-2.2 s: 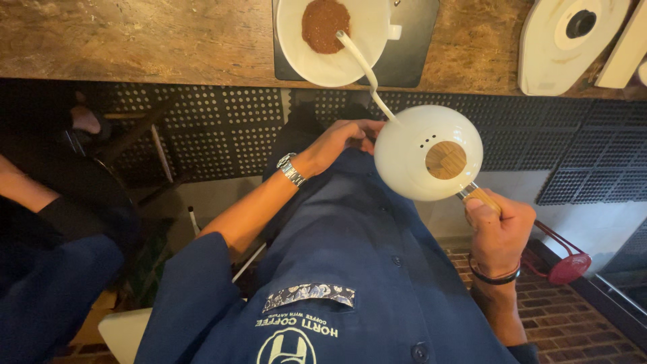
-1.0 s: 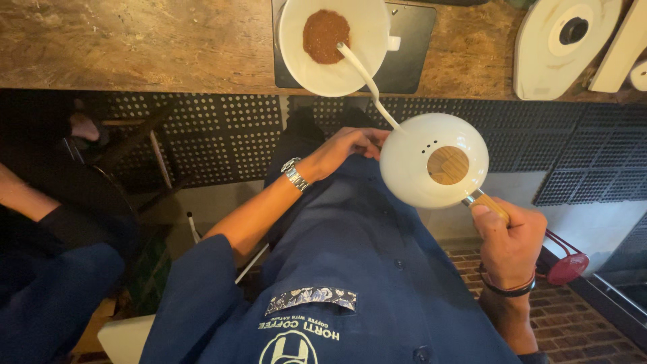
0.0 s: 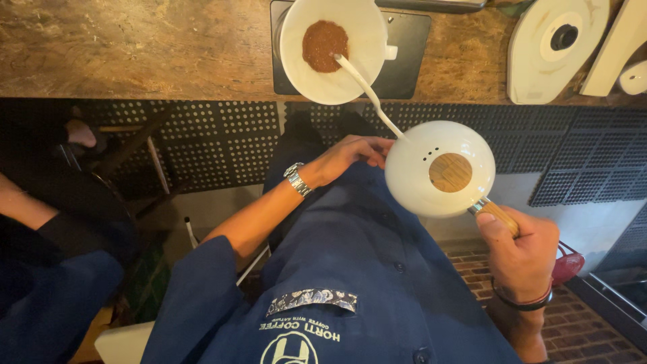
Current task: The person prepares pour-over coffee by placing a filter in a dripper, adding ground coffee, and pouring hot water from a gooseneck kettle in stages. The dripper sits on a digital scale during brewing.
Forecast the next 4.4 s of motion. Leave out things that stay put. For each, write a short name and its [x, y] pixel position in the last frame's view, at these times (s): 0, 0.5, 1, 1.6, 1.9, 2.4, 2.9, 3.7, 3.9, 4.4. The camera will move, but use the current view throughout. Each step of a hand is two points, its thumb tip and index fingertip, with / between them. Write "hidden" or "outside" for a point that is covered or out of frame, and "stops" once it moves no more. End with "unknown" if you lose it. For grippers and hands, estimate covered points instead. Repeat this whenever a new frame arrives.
white gooseneck kettle with wooden handle: [440, 169] [441, 169] [441, 172] [443, 165] [439, 167] [439, 173] [450, 171] [446, 165] [443, 168] [453, 178]
left hand: [373, 150]/[399, 148] [370, 149]/[399, 147] [372, 151]/[400, 150] [369, 147]/[401, 142] [365, 151]/[397, 145] [368, 156]/[397, 152] [376, 154]/[407, 149] [367, 151]/[400, 139] [367, 156]/[399, 145] [376, 163]/[407, 155]
right hand: [486, 215]/[481, 211] [489, 219]/[485, 224] [488, 219]/[484, 224] [493, 216]/[490, 224] [490, 217]/[487, 228] [488, 222]/[486, 231] [501, 222]/[497, 234] [499, 220]/[495, 231] [496, 220]/[495, 233] [504, 228]/[503, 238]

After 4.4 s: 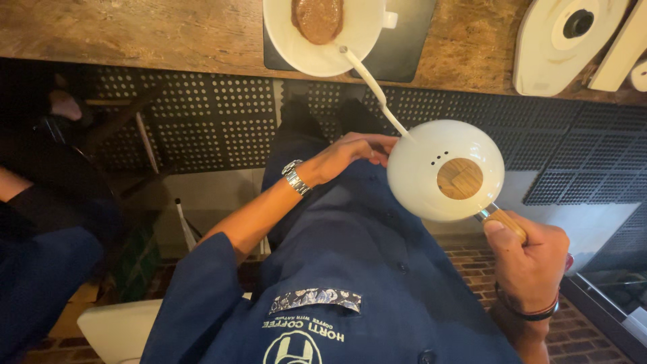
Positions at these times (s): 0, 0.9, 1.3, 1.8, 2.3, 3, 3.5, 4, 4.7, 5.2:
white gooseneck kettle with wooden handle: [446, 170] [448, 152] [436, 155] [443, 166] [444, 148] [441, 158] [444, 168] [537, 143] [571, 156] [597, 90]
left hand: [368, 151]/[401, 145] [368, 136]/[402, 126] [360, 145]/[393, 133] [369, 154]/[403, 144] [363, 135]/[398, 122] [358, 145]/[391, 129] [330, 141]/[356, 126] [283, 104]/[278, 54] [287, 99]/[274, 55] [290, 128]/[287, 139]
right hand: [495, 224]/[493, 234] [503, 211]/[497, 227] [494, 213]/[485, 210] [497, 221]/[491, 226] [498, 207]/[490, 218] [491, 215]/[490, 230] [524, 228]/[509, 252] [574, 225]/[538, 227] [586, 223]/[554, 238] [610, 132]/[588, 133]

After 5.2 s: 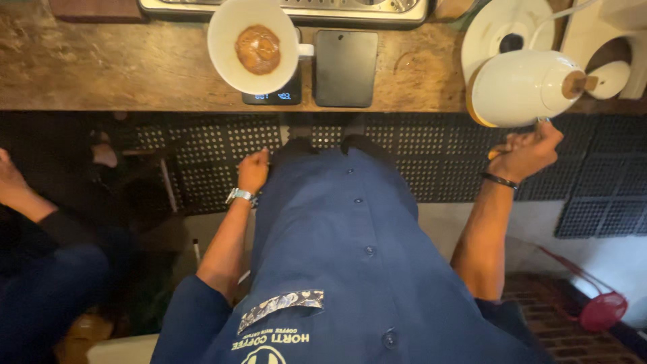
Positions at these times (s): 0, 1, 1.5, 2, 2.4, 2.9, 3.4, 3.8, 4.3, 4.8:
white gooseneck kettle with wooden handle: [525, 89] [565, 46] [563, 43] [554, 48] [554, 48] [554, 48] [554, 48] [547, 50] [540, 46] [540, 46]
left hand: [266, 152]/[266, 162] [303, 169]/[312, 173] [318, 165]/[326, 170] [328, 156]/[333, 158] [349, 153]/[349, 152] [347, 158]/[346, 160] [348, 156]/[345, 156] [349, 158]/[345, 163] [349, 164]/[347, 165] [345, 162]/[341, 164]
right hand: [552, 127]/[531, 130] [582, 84]/[562, 102] [573, 82]/[546, 99] [561, 111]/[547, 106] [491, 135]/[510, 121] [484, 136]/[511, 116] [495, 135]/[526, 121] [493, 129]/[519, 115] [444, 168]/[442, 170] [472, 133]/[504, 113]

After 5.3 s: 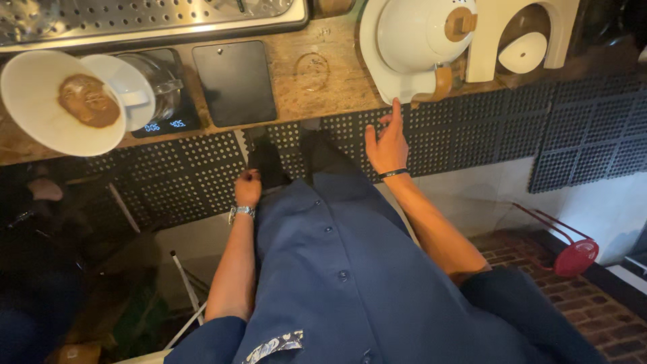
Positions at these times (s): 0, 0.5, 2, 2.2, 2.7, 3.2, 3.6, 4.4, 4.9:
left hand: [256, 169]/[256, 168] [110, 145]/[107, 141] [80, 93]/[58, 70] [79, 92]/[58, 70] [76, 97]/[52, 72] [80, 98]/[55, 73] [81, 100]/[57, 75] [85, 94]/[66, 72] [75, 106]/[51, 81]
right hand: [370, 128]/[397, 100] [283, 107]/[288, 92] [275, 90]/[274, 65] [275, 86]/[272, 64] [272, 90]/[271, 70] [274, 92]/[271, 71] [274, 95]/[271, 76] [328, 90]/[336, 82] [277, 100]/[275, 79]

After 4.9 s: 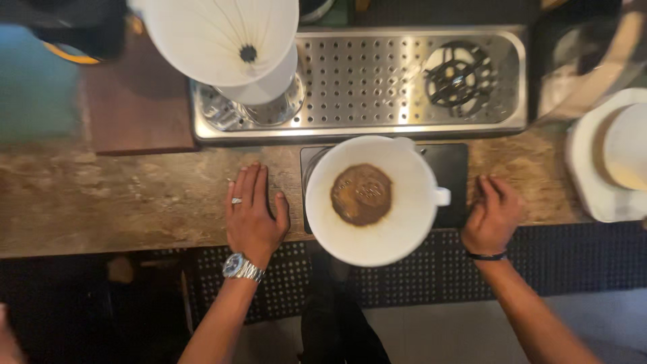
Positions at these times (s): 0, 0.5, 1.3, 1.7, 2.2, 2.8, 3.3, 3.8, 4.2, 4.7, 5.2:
left hand: [278, 193]/[262, 167] [272, 254]/[249, 228] [337, 323]/[316, 294] outside/[374, 340] outside outside/[241, 332] outside/[434, 311] outside/[418, 343] outside/[334, 347] outside/[295, 324] outside/[308, 332]
right hand: [482, 202]/[485, 180] [492, 239]/[498, 220] [384, 331]/[391, 305] outside/[363, 348] outside outside/[490, 346] outside outside outside outside unknown

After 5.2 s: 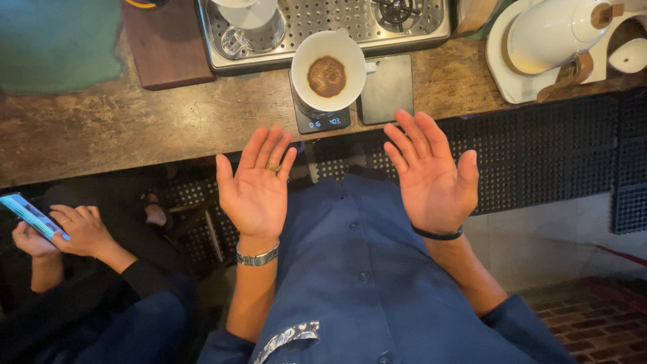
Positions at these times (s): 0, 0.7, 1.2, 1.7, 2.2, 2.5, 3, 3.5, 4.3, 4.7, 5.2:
left hand: [216, 157]/[264, 127] [251, 167]/[296, 136] [255, 176]/[297, 143] [260, 178]/[301, 145] [261, 176]/[301, 142] [266, 167]/[306, 136] [252, 168]/[290, 135] [217, 166]/[256, 131] [228, 145]/[277, 119] [236, 147]/[284, 120] [240, 155]/[285, 124]

